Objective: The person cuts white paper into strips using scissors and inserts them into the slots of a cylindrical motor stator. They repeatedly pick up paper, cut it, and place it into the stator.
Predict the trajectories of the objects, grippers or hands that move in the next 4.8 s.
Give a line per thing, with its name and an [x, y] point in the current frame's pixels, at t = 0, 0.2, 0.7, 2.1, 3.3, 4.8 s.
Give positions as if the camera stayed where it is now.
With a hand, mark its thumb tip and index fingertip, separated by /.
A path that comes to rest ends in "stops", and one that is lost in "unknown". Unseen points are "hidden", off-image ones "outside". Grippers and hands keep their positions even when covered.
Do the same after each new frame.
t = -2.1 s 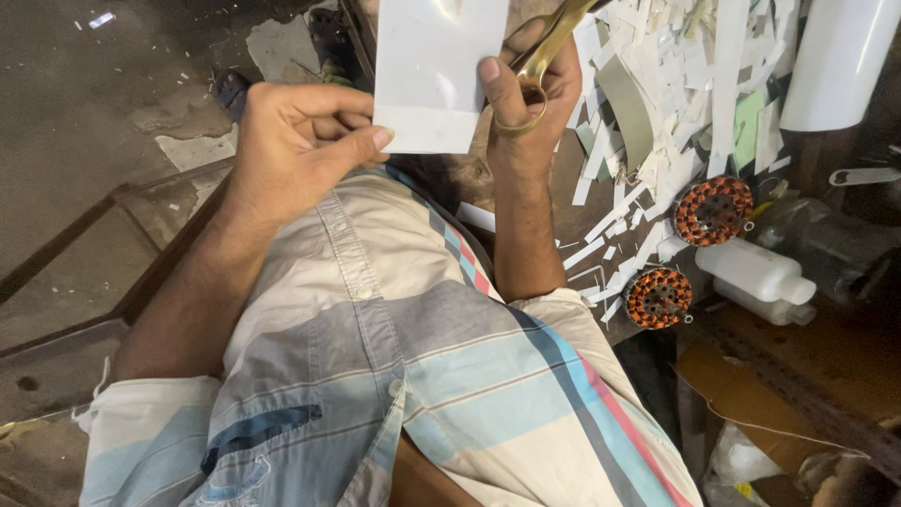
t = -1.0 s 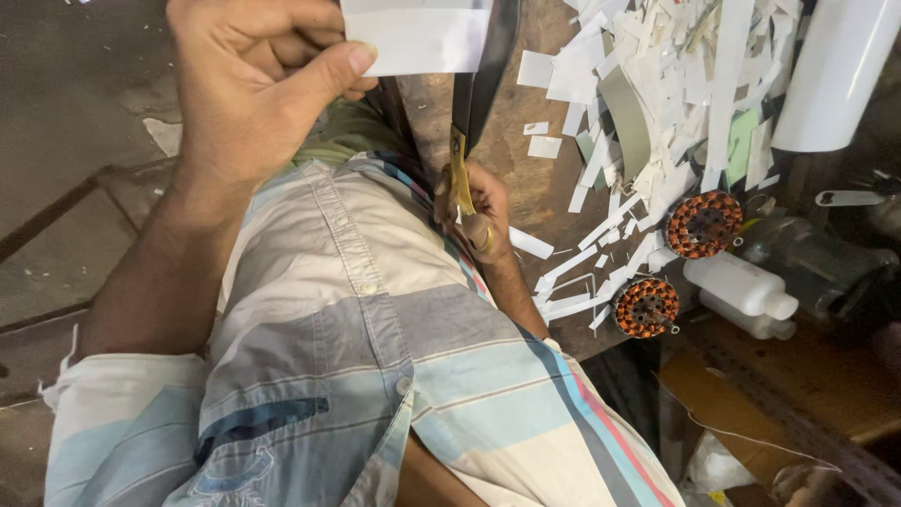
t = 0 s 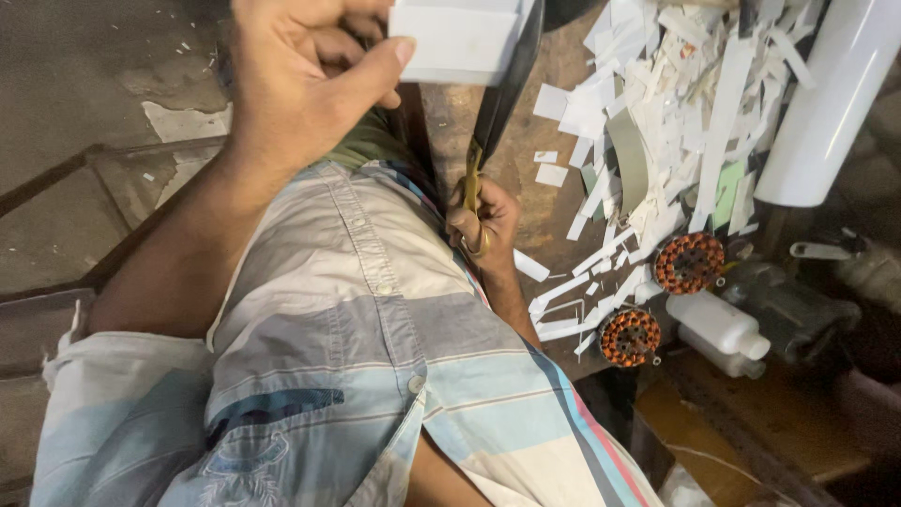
white paper sheet: [459, 37] [458, 23] [458, 28] [465, 20] [431, 45] [441, 48]
white paper template strip: hidden hidden [451, 36] [438, 55] [430, 23] [438, 6]
left hand: [400, 44]/[395, 25] [408, 24]/[402, 31] [410, 46]/[397, 42] [404, 29]/outside [370, 21]/[357, 35] [386, 29]/[377, 40]
right hand: [453, 207]/[454, 204] [453, 205]/[454, 200] [463, 211]/[454, 199] [462, 203]/[462, 198] [459, 209]/[444, 179] [446, 174]/[457, 186]

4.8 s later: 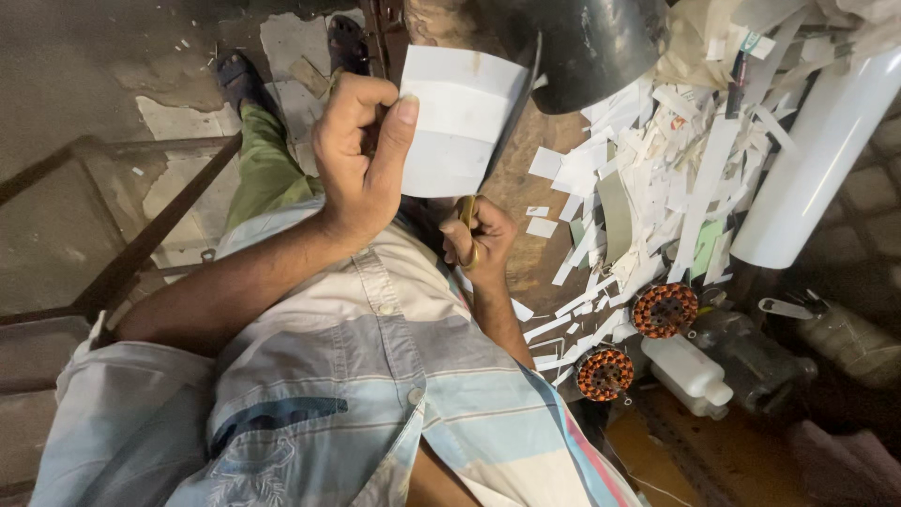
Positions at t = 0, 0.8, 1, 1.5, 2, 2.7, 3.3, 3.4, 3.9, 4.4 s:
gold-handled scissors: [472, 197] [526, 209] stops
white paper sheet: [455, 124] [452, 213] [545, 202] [471, 203] [441, 243] [430, 253] [424, 255] [420, 254] [412, 254] [407, 257]
white paper template strip: [458, 108] [491, 204] [490, 149] [530, 111] [530, 111] [530, 111] hidden hidden hidden hidden
left hand: [405, 104]/[396, 112] [444, 156]/[443, 159] [463, 114]/[461, 115] [445, 152]/[452, 112] [444, 198]/[443, 197] [439, 217]/[438, 210] [436, 221]/[429, 211] [437, 217]/[431, 208] [420, 216]/[421, 209] [416, 224]/[420, 217]
right hand: [447, 220]/[456, 229] [519, 219]/[517, 216] [563, 226]/[568, 223] [501, 225]/[499, 215] [453, 202]/[452, 195] [447, 210]/[447, 209] [436, 214]/[437, 214] [434, 215]/[434, 214] [425, 220]/[422, 217] [422, 228]/[421, 226]

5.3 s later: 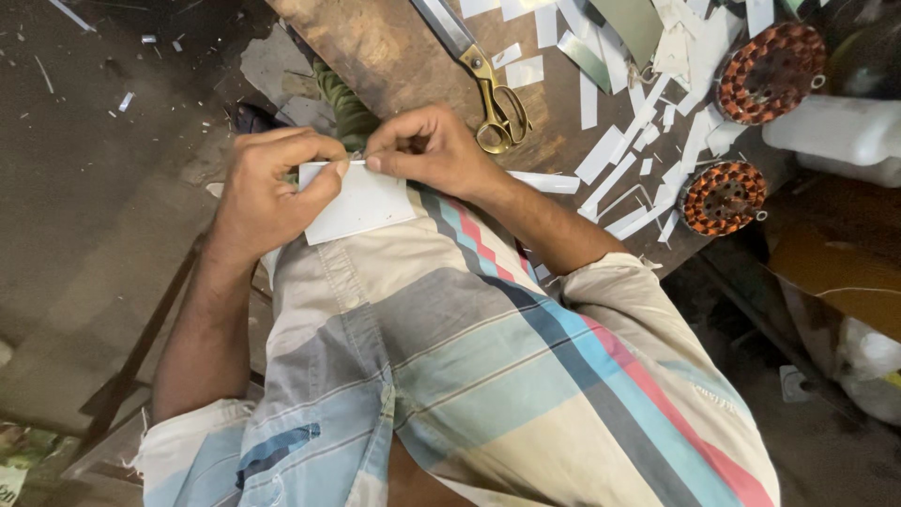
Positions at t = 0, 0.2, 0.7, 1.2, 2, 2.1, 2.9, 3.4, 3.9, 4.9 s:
white paper sheet: [358, 201] [358, 205] [347, 221] [344, 219] [372, 191] [380, 184] [376, 176] [380, 183] [422, 96] outside
left hand: [338, 163]/[342, 155] [339, 166]/[345, 154] [343, 180]/[343, 168] [337, 179]/[342, 160] [360, 161]/[361, 149] [367, 160]/[369, 147] [370, 164]/[371, 150] [355, 176]/[354, 170] [282, 150]/[278, 129] [359, 78]/[343, 22]
right hand: [374, 165]/[370, 165] [370, 165]/[369, 161] [368, 188]/[363, 176] [371, 187]/[366, 176] [386, 170]/[377, 161] [393, 167]/[386, 158] [395, 164]/[393, 156] [417, 164]/[416, 157] [477, 108]/[482, 105] [424, 174]/[471, 144]

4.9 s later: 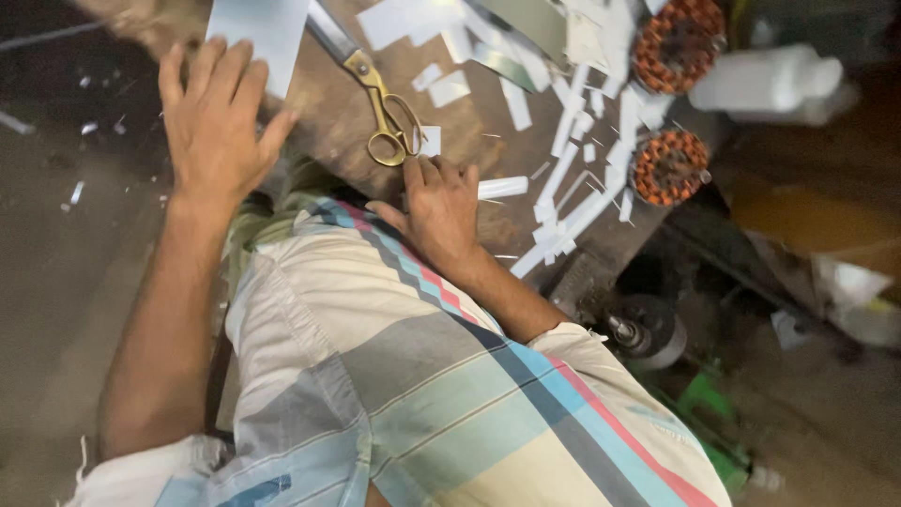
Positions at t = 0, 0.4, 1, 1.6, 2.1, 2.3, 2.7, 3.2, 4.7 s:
gold-handled scissors: [360, 69] [360, 69] [360, 69] [360, 69] outside [400, 46] [326, 141] [334, 146] [328, 163]
white paper sheet: [259, 32] [239, 29] [239, 29] [239, 29] [239, 29] [239, 29] [239, 29] [239, 29] [266, 60]
white paper template strip: [428, 141] [388, 168] [368, 86] [321, 105] [286, 114] [286, 114] [240, 137] [253, 107] [264, 119]
left hand: [288, 129]/[260, 79] [378, 156]/[365, 100] [363, 77]/[364, 80] [291, 112]/[289, 82] [263, 123]/[268, 96] [261, 122]/[267, 89] [227, 128]/[227, 116] [237, 106]/[220, 103] [250, 117]/[245, 121]
right hand: [374, 207]/[414, 168] [385, 214]/[379, 195] [412, 127]/[409, 115] [459, 61]/[443, 32] [465, 46]/[454, 10] [447, 76]/[461, 76] [361, 167]/[389, 185] [365, 175]/[392, 190] [352, 208]/[384, 213]

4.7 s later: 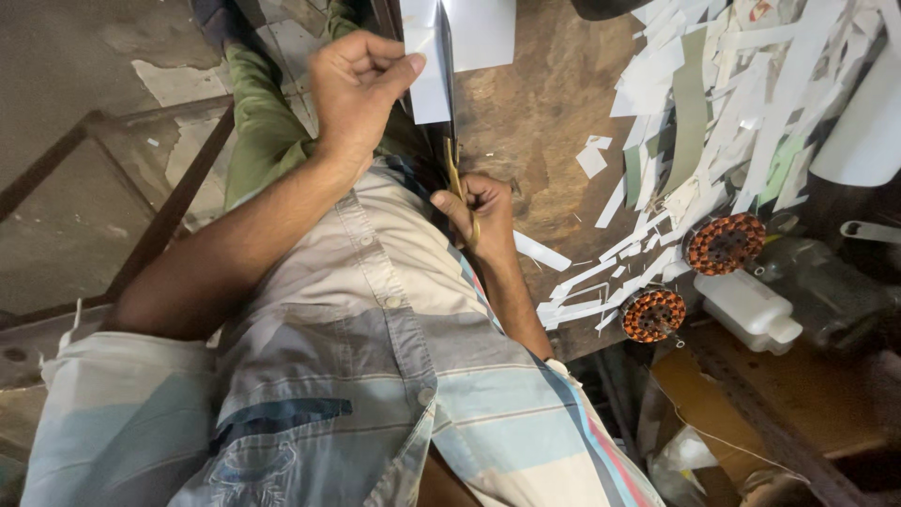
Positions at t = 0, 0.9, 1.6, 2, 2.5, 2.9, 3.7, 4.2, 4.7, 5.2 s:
gold-handled scissors: [452, 148] [453, 129] [505, 106] [527, 94] stops
white paper template strip: [427, 68] [431, 43] [421, 57] [437, 108] [439, 107] [450, 107] [425, 88] [434, 106] outside hidden
folded white paper strip: hidden hidden hidden [489, 109] [499, 144] [488, 167] [486, 149] [475, 147] hidden hidden
dark cylindrical motor stator: [612, 7] [612, 7] [612, 7] [612, 7] [612, 7] [612, 7] [612, 7] [612, 7] [612, 7] outside
left hand: [417, 56]/[409, 55] [417, 27]/[414, 8] [412, 42]/[407, 5] [431, 97]/[424, 42] [469, 122]/[470, 103] [459, 152]/[465, 136] [448, 131]/[448, 122] [449, 145]/[451, 134] outside outside
right hand: [434, 193]/[455, 214] [447, 177]/[450, 199] [480, 162]/[498, 161] [500, 109]/[501, 90] [492, 163]/[520, 134] [475, 168]/[488, 161] [493, 186]/[515, 168] [480, 164]/[494, 166] [487, 60]/[493, 63] [465, 60]/[470, 57]

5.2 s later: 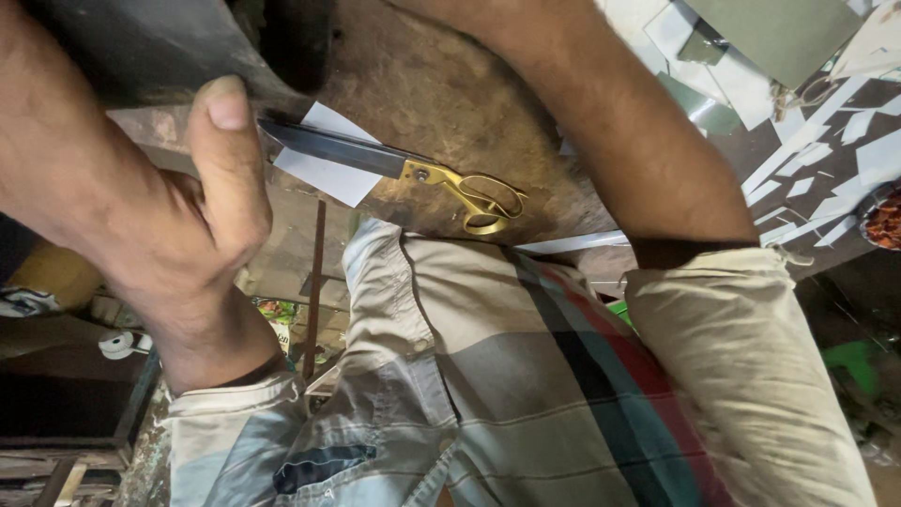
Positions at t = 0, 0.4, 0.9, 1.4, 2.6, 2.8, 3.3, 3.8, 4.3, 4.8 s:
gold-handled scissors: [418, 172] [418, 172] [418, 172] [418, 172] [418, 172] [418, 172] [417, 168] [454, 191] [451, 200] [500, 263]
white paper sheet: [331, 161] [331, 161] [331, 161] [331, 161] [331, 161] [331, 161] [331, 161] [331, 161] [337, 136] [294, 177]
white paper template strip: hidden hidden hidden outside outside outside [319, 228] [371, 172] [350, 133] [338, 173]
dark cylindrical motor stator: [183, 49] [195, 52] [173, 59] outside outside outside [266, 103] [266, 103] [266, 103] hidden
left hand: [223, 139]/[1, 16] [247, 130]/[11, 3] [259, 171]/outside [332, 138]/outside [274, 127]/outside [90, 115]/outside [309, 232]/[294, 210] [354, 189]/[357, 177] [353, 147]/[324, 135] [320, 177]/[296, 166]
right hand: [397, 71]/[400, 62] [400, 73]/[402, 62] [424, 50]/[423, 36] outside outside outside [504, 200]/[464, 161] [494, 207]/[523, 216] [477, 214]/[516, 222] [543, 282]/[541, 257]

